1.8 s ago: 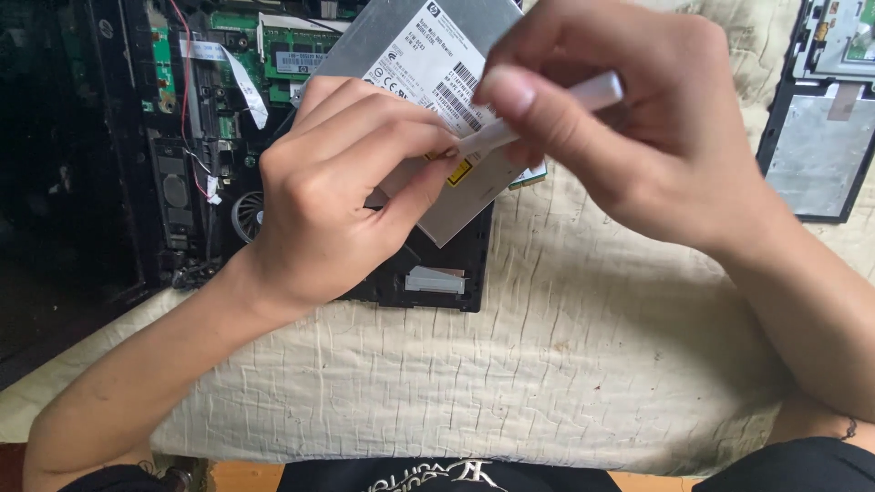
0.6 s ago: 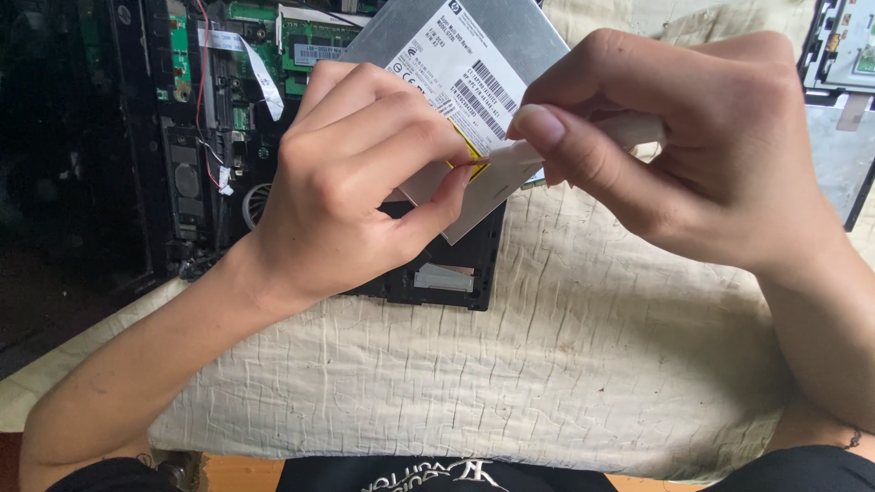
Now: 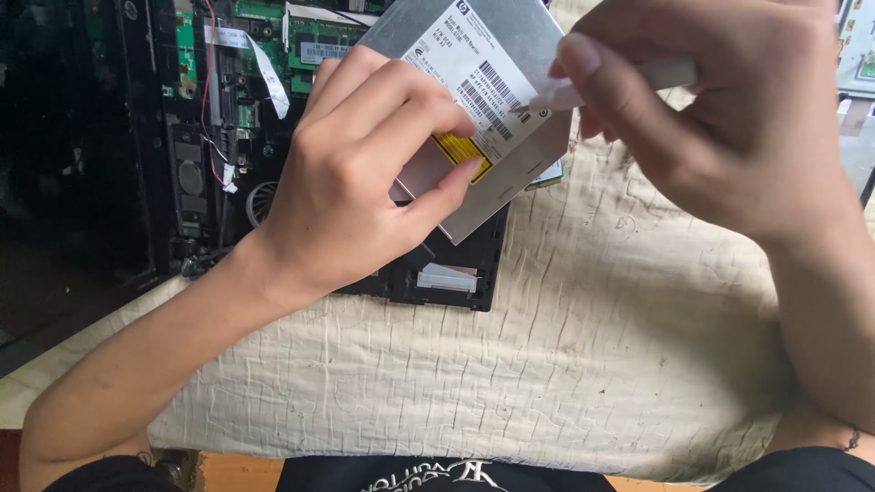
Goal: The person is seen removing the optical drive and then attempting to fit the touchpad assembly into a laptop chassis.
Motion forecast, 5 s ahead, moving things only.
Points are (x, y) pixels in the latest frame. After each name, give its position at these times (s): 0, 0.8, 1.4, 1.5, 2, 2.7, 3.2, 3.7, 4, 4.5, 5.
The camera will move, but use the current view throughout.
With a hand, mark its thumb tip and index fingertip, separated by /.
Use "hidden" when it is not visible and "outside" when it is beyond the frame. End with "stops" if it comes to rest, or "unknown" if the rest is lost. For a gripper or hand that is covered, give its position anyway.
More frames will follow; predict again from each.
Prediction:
white precision screwdriver: (608, 86) (570, 132) (591, 125) (585, 127) (570, 122) (547, 125) (535, 138) (569, 105) (718, 40) (735, 57) (715, 38)
silver optical drive: (461, 101) (461, 101) (461, 101) (461, 101) (461, 101) (461, 101) (461, 101) (461, 101) (461, 101) (458, 73) (454, 75)
tiny screw: hidden hidden hidden hidden hidden (437, 160) (438, 180) (461, 144) (542, 67) (597, 85) (586, 79)
left hand: (469, 156)/(462, 143) (483, 155)/(473, 145) (480, 149)/(473, 139) (483, 152)/(471, 141) (470, 152)/(463, 137) (465, 160)/(461, 146) (486, 172)/(467, 150) (491, 160)/(466, 69) (512, 218)/(518, 115) (572, 234)/(595, 105) (552, 225)/(587, 107)
right hand: (570, 55)/(578, 57) (529, 108)/(541, 123) (559, 113)/(574, 128) (545, 136)/(562, 125) (532, 155)/(545, 124) (520, 130)/(522, 126) (528, 143)/(524, 133) (558, 102)/(560, 84) (647, 86)/(654, 79) (651, 74)/(666, 66) (632, 47)/(644, 67)

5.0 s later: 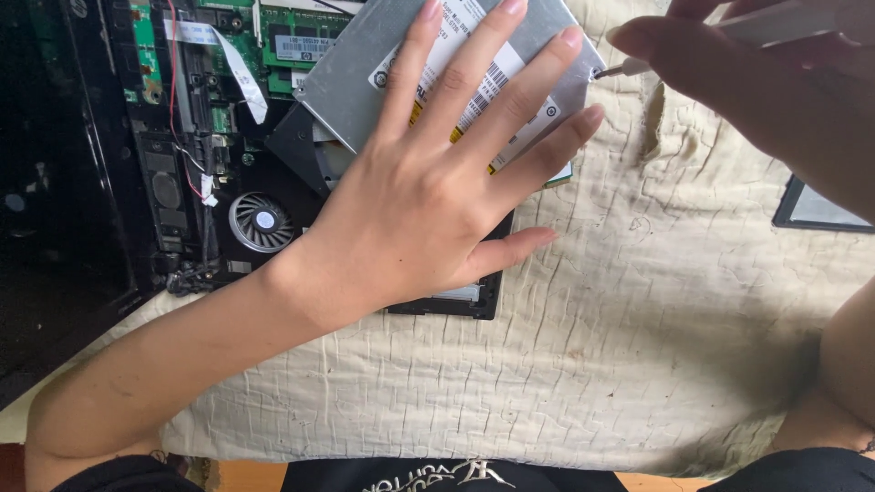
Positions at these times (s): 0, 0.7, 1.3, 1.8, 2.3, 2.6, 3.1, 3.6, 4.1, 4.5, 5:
white precision screwdriver: (738, 30) (738, 27) (721, 45) (703, 45) (694, 41) (665, 50) (693, 39) (702, 48) (679, 53) (687, 39) (668, 48)
left hand: (560, 232)/(598, 108) (556, 226)/(603, 110) (552, 222)/(598, 110) (554, 223)/(600, 105) (542, 220)/(589, 112) (546, 214)/(576, 85) (541, 214)/(580, 78) (548, 208)/(578, 75) (543, 200)/(584, 70) (546, 200)/(585, 71) (534, 200)/(580, 71)
right hand: (646, 41)/(659, 61) (646, 37)/(666, 58) (636, 67)/(642, 49) (650, 36)/(649, 11) (608, 54)/outside (662, 26)/outside (629, 12)/outside (588, 40)/outside (599, 17)/(641, 39) (623, 32)/(620, 3) (667, 52)/outside

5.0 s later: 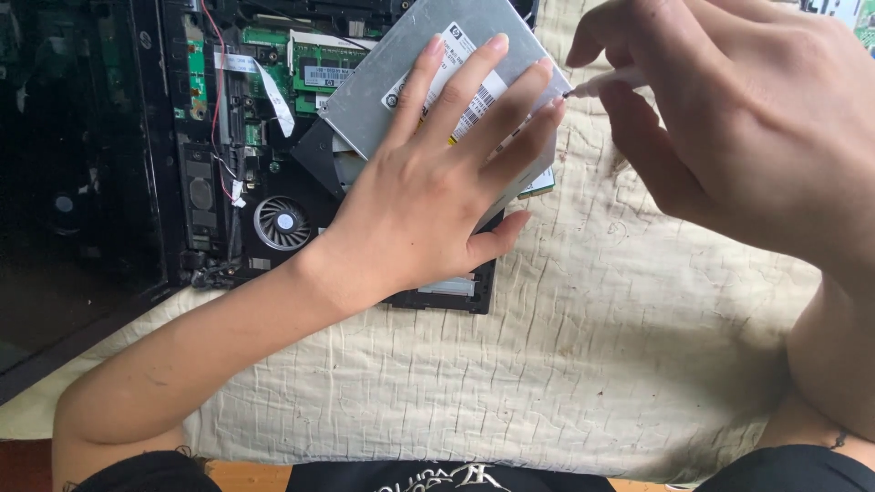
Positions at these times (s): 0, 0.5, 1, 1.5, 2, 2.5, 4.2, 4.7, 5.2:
white precision screwdriver: (632, 77) (629, 81) (627, 75) (636, 72) (624, 81) (579, 89) hidden hidden hidden
silver optical drive: (446, 102) (442, 102) (442, 100) (445, 99) (447, 100) (447, 98) (450, 106) (452, 99) (464, 121)
left hand: (522, 208)/(560, 95) (524, 208)/(557, 95) (518, 204)/(554, 96) (523, 201)/(558, 95) (521, 200)/(561, 96) (528, 200)/(559, 97) (533, 200)/(575, 93) (536, 199)/(567, 89) (519, 161)/(537, 96)
right hand: (632, 80)/(595, 36) (580, 51)/(604, 55) (591, 25)/(601, 34) (624, 68)/(593, 38) (604, 77)/(586, 42) (620, 76)/(599, 67) unknown

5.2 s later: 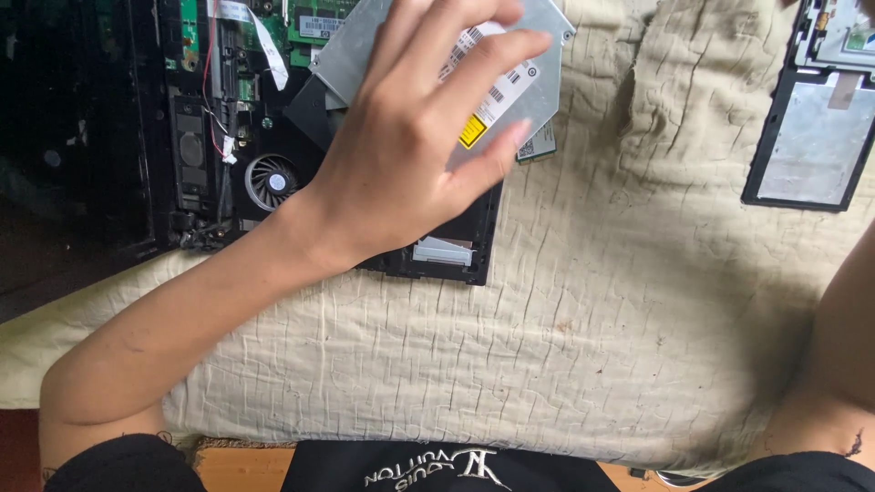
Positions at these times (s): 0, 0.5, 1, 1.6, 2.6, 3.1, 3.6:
white precision screwdriver: hidden (588, 40) (577, 42) (563, 48) (548, 64) (535, 116) (535, 158)
tiny screw: hidden hidden hidden (463, 81) hidden hidden (447, 221)
left hand: (521, 120)/(542, 43) (493, 87)/(475, 83) (451, 63)/(417, 88) (452, 72)/(445, 68) (436, 81)/(438, 74) (439, 130)/(427, 125) (473, 222)/(468, 195)

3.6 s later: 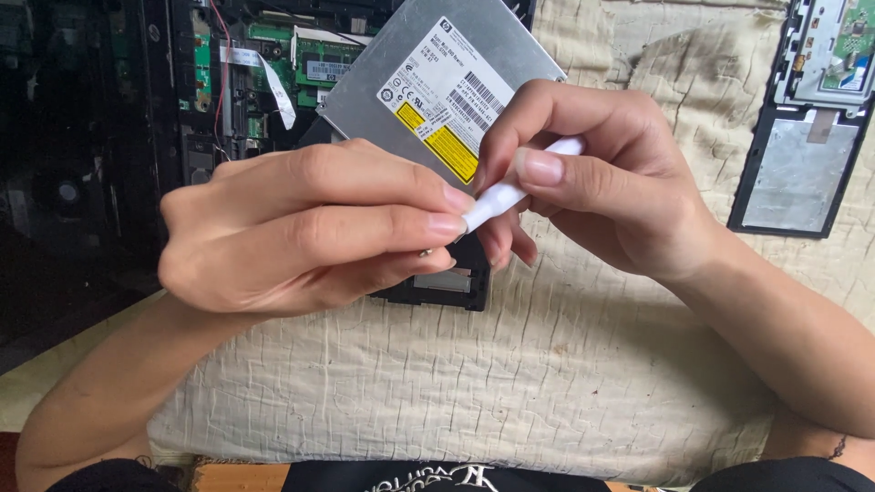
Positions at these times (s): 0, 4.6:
silver optical drive: (444, 107) (496, 202)
left hand: (448, 255)/(441, 231) (431, 189)/(434, 116)

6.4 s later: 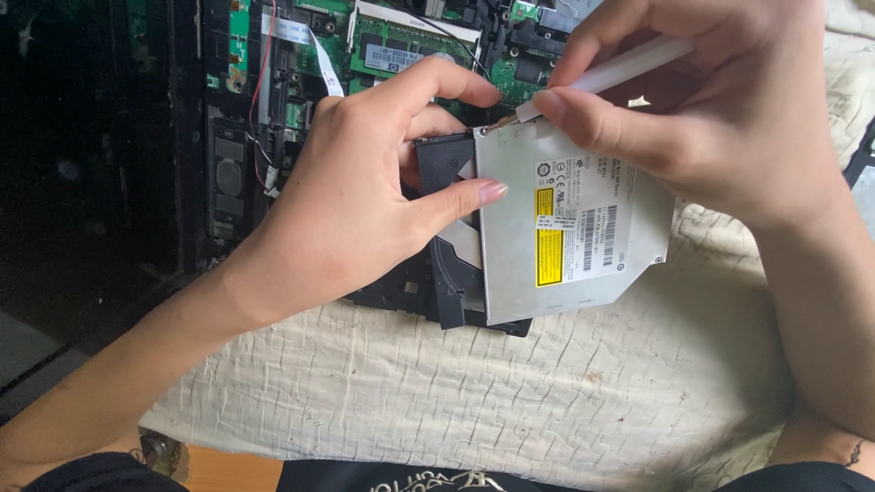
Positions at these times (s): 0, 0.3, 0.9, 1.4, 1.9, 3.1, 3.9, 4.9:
white precision screwdriver: (595, 81) (568, 120) hidden hidden hidden hidden hidden hidden
silver optical drive: (558, 217) (553, 217) (552, 222) (547, 226) (550, 248) (522, 250) (502, 262) (482, 270)
left hand: (490, 197)/(491, 96) (493, 193)/(490, 123) (501, 190)/(490, 120) (502, 189)/(485, 121) (505, 182)/(474, 145) (492, 186)/(480, 139) (490, 175)/(499, 113) (469, 167)/(491, 113)
right hand: (551, 120)/(571, 82) (557, 131)/(578, 102) (551, 154)/(569, 119) (532, 129)/(545, 82) (564, 116)/(579, 62) (563, 98)/(565, 21) (530, 123)/(519, 29) (499, 98)/outside

